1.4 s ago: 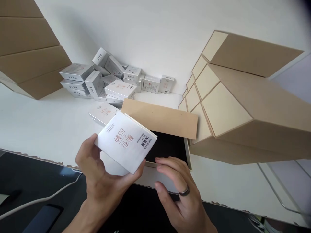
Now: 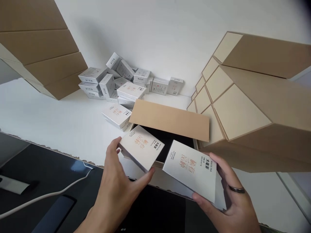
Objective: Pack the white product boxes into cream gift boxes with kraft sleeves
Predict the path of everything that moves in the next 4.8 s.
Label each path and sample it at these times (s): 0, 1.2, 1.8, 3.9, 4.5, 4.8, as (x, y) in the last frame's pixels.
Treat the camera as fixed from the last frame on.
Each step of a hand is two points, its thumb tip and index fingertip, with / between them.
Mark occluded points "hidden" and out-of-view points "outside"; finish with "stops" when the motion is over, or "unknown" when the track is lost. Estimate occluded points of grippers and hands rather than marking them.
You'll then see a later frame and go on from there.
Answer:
white product box: (142, 147) (137, 142) hidden hidden hidden hidden
white product box: (190, 170) (150, 141) (145, 140) (154, 134) stops
white product box: (117, 113) (117, 113) (117, 113) (102, 129) (147, 163) (150, 165)
white product box: (115, 121) (115, 121) (115, 121) (112, 136) (156, 152) (160, 153)
left hand: (149, 164)/(120, 137) (140, 155)/(134, 131) (141, 155)/(134, 131) (120, 137)/(89, 126) (161, 176)/(118, 149) (170, 184)/(120, 150)
right hand: (196, 185)/(209, 156) (176, 150)/(169, 133) (154, 134)/(156, 132) unknown

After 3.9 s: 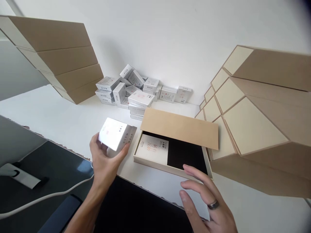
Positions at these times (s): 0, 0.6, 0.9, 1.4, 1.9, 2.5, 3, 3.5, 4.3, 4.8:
white product box: (113, 133) (155, 171) (158, 173) (144, 160) (132, 155) (141, 151) (142, 161) (139, 171) (196, 160) (194, 172)
white product box: (121, 140) (164, 160) (168, 162) (199, 162) (203, 167) (165, 145) (135, 150) (143, 161) (200, 154) (197, 167)
left hand: (129, 142)/(101, 129) (168, 186)/(128, 154) (177, 195)/(130, 155) (159, 177)/(124, 149) (148, 170)/(111, 149) (154, 169)/(122, 144) (154, 169)/(122, 145) unknown

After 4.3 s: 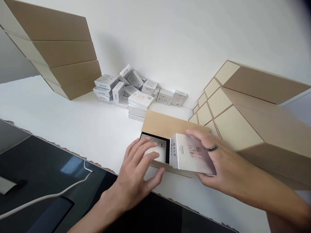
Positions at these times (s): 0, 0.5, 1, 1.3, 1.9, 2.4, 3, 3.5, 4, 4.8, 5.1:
white product box: (191, 159) (189, 169) (186, 154) (183, 155) (181, 156) hidden hidden hidden hidden hidden hidden
white product box: (195, 153) (192, 165) (187, 149) (184, 150) (183, 151) (177, 153) (175, 155) stops
left hand: (159, 166)/(160, 156) (158, 155)/(156, 150) (157, 156)/(156, 151) (156, 156)/(155, 151) (156, 156)/(156, 152) stops
right hand: (198, 165)/(185, 133) (208, 180)/(184, 155) (199, 161)/(181, 135) (192, 161)/(178, 137) (182, 152)/(176, 139) (170, 170)/(166, 145) (171, 171)/(168, 162) (172, 170)/(168, 162) (173, 171)/(168, 158) (171, 175)/(170, 163) (171, 173)/(173, 163)

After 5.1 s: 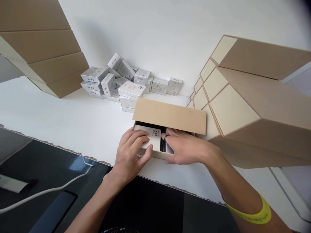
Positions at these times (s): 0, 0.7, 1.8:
cream gift box with kraft cover: (168, 129) (169, 129) (166, 147)
left hand: (149, 143)/(150, 142) (148, 144)/(150, 143) (120, 138)/(124, 140)
right hand: (167, 161)/(169, 151) (167, 151)/(164, 143) (194, 175)/(195, 200)

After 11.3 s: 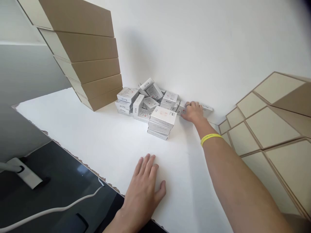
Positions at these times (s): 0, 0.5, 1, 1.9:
pair of white product boxes: (185, 110) (182, 119) (184, 144) (184, 143)
right hand: (180, 111)/(184, 106) (179, 124)/(183, 118) (176, 155)/(184, 133) (176, 144)/(183, 132)

